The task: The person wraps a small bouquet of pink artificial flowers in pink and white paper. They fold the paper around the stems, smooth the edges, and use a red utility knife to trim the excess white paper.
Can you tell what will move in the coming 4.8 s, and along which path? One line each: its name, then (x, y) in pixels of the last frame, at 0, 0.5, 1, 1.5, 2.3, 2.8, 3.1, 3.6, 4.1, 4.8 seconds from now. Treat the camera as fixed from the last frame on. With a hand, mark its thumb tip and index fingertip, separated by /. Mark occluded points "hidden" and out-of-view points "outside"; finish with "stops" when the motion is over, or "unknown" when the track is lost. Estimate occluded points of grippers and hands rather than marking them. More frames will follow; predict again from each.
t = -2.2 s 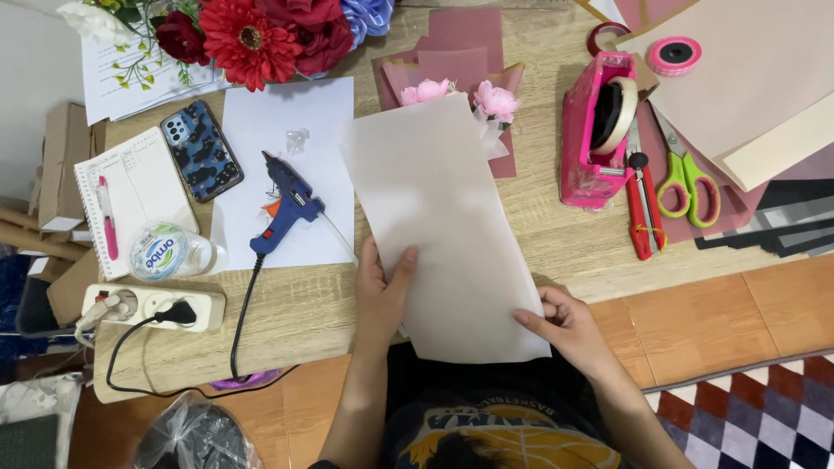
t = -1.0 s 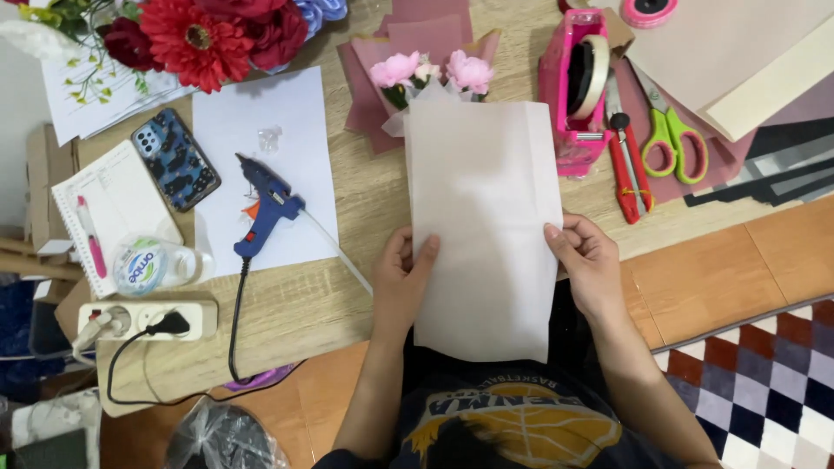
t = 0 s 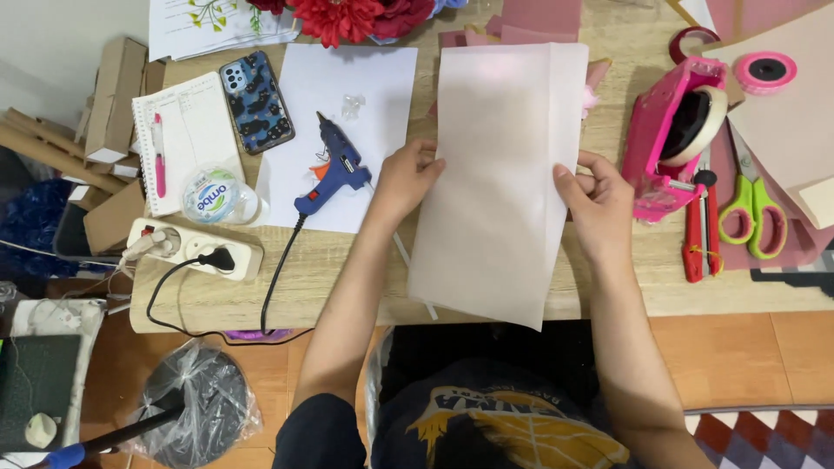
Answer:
white translucent wrapping paper sheet: (499, 182) (512, 204) (513, 266) (505, 286) (529, 283) (409, 244) (424, 239) (478, 202) (480, 191) (391, 167)
small pink flower bouquet: (593, 94) (593, 94) (593, 94) (593, 94) (593, 94) (509, 156) (572, 167) (617, 220) (643, 190) (566, 201)
left hand: (440, 160)/(432, 147) (450, 181)/(449, 161) (471, 262)/(458, 239) (462, 288)/(458, 271) (480, 280)/(481, 259) (358, 255)/(360, 237) (373, 242)/(375, 218) (441, 202)/(446, 184) (427, 209)/(427, 191) (418, 225)/(419, 203)
right hand: (560, 170)/(564, 156) (565, 199)/(576, 173) (588, 265)/(584, 253) (566, 247)/(574, 230) (636, 215)/(621, 223) (482, 232)/(557, 174) (582, 268)/(620, 218) (596, 339)/(653, 316) (609, 312)/(672, 299) (550, 325)/(601, 300)

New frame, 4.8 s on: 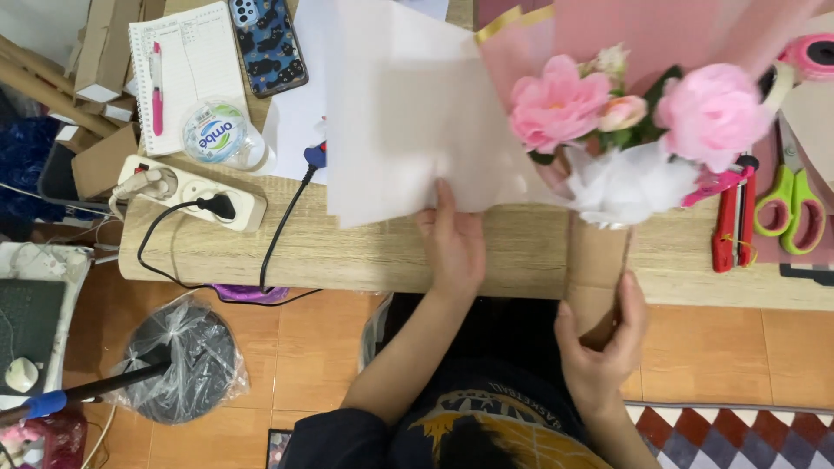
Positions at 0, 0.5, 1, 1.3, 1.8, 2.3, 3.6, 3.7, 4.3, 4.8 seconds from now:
white translucent wrapping paper sheet: (417, 117) (413, 134) (457, 145) (444, 186) (459, 200) (534, 199) (553, 155) (588, 150) (610, 191) (593, 203)
small pink flower bouquet: (623, 163) (564, 157) (672, 110) (592, 93) (606, 85) stops
left hand: (440, 185)/(442, 162) (462, 200)/(456, 175) (431, 187)/(425, 179) (393, 195)/(382, 165) (387, 187)/(401, 154) (420, 204)/(401, 160) (399, 162)/(392, 126) (428, 147)/(420, 107) (474, 183)/(487, 120) (466, 165)/(485, 149)
right hand: (569, 304)/(630, 281) (541, 293)/(590, 270) (611, 266)/(678, 241) (597, 219)/(631, 174) (449, 341)/(454, 256) (662, 249)/(654, 260) (701, 147)/(700, 146) (740, 170)/(741, 156) (717, 237)/(721, 204) (740, 219)/(733, 213)

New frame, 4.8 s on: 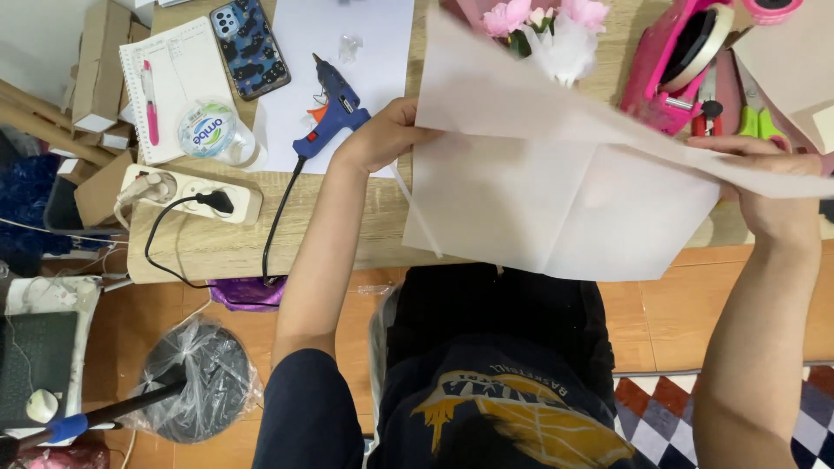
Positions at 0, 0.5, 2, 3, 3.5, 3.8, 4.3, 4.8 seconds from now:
white translucent wrapping paper sheet: (573, 163) (570, 198) (414, 158) (473, 208) (445, 201) (453, 208) (434, 216) (424, 203)
small pink flower bouquet: (554, 36) (554, 36) (632, 27) (583, 57) stops
pink paper sheet with gold border: hidden hidden (536, 42) (518, 58) (529, 151) (533, 181) (540, 192) (523, 144)
left hand: (445, 133)/(461, 117) (446, 102)/(453, 85) (284, 175)/(307, 153) (363, 176)/(388, 156) (354, 171)/(359, 147) (381, 183)/(365, 138) (505, 288)/(492, 189) (485, 256)/(494, 192)
right hand: (711, 155)/(705, 151) (706, 165)/(696, 181) (626, 102)/(659, 34) (492, 106)/(506, 96) (514, 238)/(517, 188) (518, 238)/(515, 211) (529, 278)/(540, 207) (537, 207)/(533, 165)

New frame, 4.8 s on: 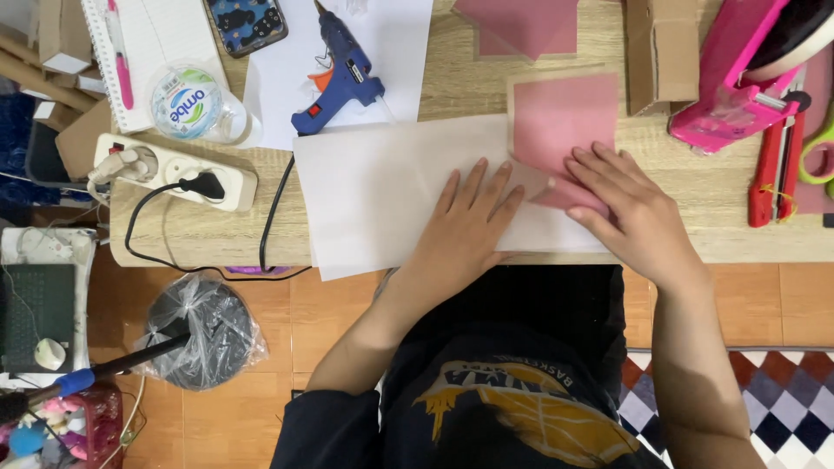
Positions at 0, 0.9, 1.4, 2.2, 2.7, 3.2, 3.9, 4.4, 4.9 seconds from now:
white translucent wrapping paper sheet: (437, 189) (499, 224) (509, 213) (568, 173) (599, 177) (545, 168) (530, 166) (527, 161) (533, 138)
pink paper sheet with gold border: (564, 141) outside stops
left hand: (502, 256)/(520, 190) (466, 218)/(503, 213) (488, 224)/(558, 210) (553, 50)/outside (486, 215)/(468, 161) (489, 190)/(487, 152) (478, 167)/(451, 108) (501, 175)/(485, 115) (472, 153)/(445, 109)
right hand: (570, 213)/(570, 163) (609, 123)/(599, 89) (711, 270)/(743, 193) (704, 193)/(702, 173) (747, 158)/(767, 100) (541, 205)/(539, 137) (532, 218)/(555, 142) (547, 191)/(563, 136) (614, 190)/(604, 168)

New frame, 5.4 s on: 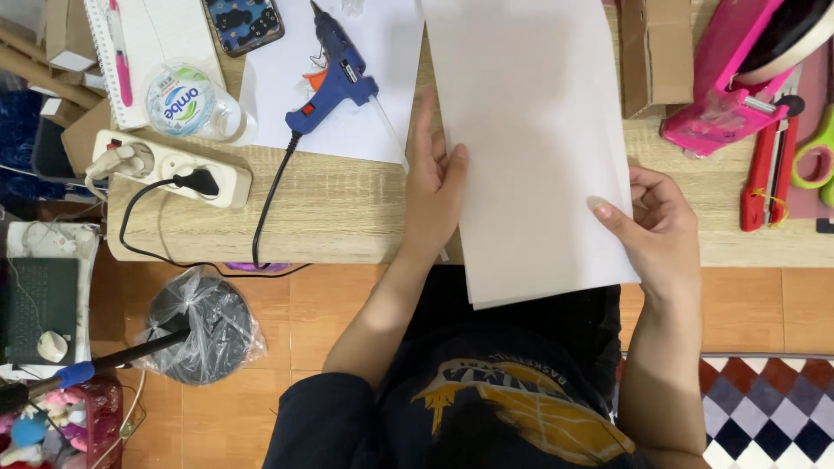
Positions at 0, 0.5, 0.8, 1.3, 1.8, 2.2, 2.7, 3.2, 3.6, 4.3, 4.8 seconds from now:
white translucent wrapping paper sheet: (537, 146) (530, 148) (531, 146) (527, 151) (528, 152) (525, 155) (523, 157) (525, 157) (527, 159) (532, 160) (551, 157)
small pink flower bouquet: (657, 52) (657, 52) (657, 52) (657, 52) (657, 52) (657, 52) (657, 52) (657, 52) (657, 52) (661, 15) (570, 166)
left hand: (463, 150)/(429, 92) (472, 151)/(464, 101) (477, 154)/(447, 102) (460, 146)/(451, 115) (462, 144)/(448, 112) (596, 106)/(607, 68) (595, 74)/(603, 28) (605, 90)/(604, 27) (607, 90)/(611, 25) (597, 108)/(593, 87) (495, 312)/(476, 331)
right hand: (600, 202)/(622, 173) (562, 203)/(602, 133) (539, 187)/(573, 112) (531, 192)/(566, 115) (529, 191)/(564, 117) (528, 189)/(571, 122) (530, 195)/(574, 125) (620, 271)/(590, 226) (599, 303)/(603, 280) (651, 62)/outside (658, 231)/(648, 173)

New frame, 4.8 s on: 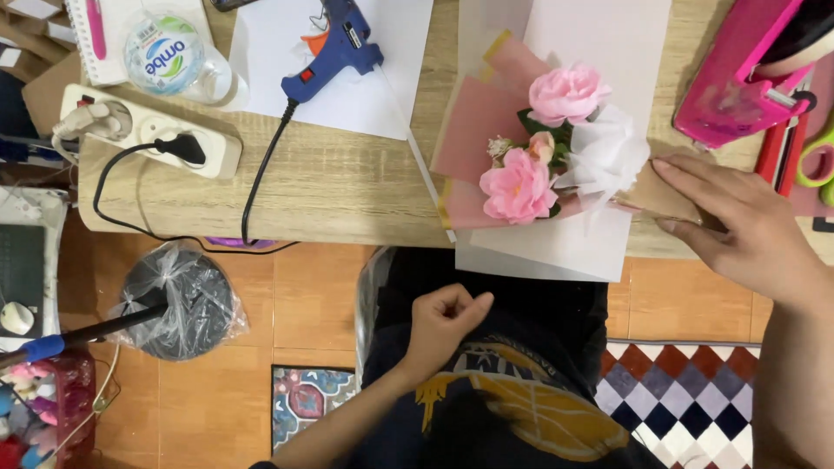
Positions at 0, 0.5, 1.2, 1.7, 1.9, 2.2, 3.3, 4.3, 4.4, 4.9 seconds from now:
white translucent wrapping paper sheet: (560, 143) (557, 148) (552, 156) (552, 156) (552, 156) (548, 161) (536, 158) stops
small pink flower bouquet: (580, 154) (589, 167) (579, 177) (581, 178) (578, 177) (579, 178) (574, 164) (573, 163) (574, 163) (580, 159)
left hand: (494, 300)/(474, 319) (500, 252)/(479, 239) (491, 266)/(457, 244) (492, 276)/(442, 237) (507, 264)/(452, 230) (495, 249)/(451, 224) (472, 260)/(446, 230) (469, 255)/(446, 230) (467, 254)/(446, 230) (451, 255)/(432, 230)
right hand: (664, 225)/(661, 165) (676, 234)/(676, 183) (671, 229)/(661, 185) (676, 235)/(669, 192) (674, 243)/(666, 195) (669, 248)/(668, 203) (675, 208)/(659, 171) stops

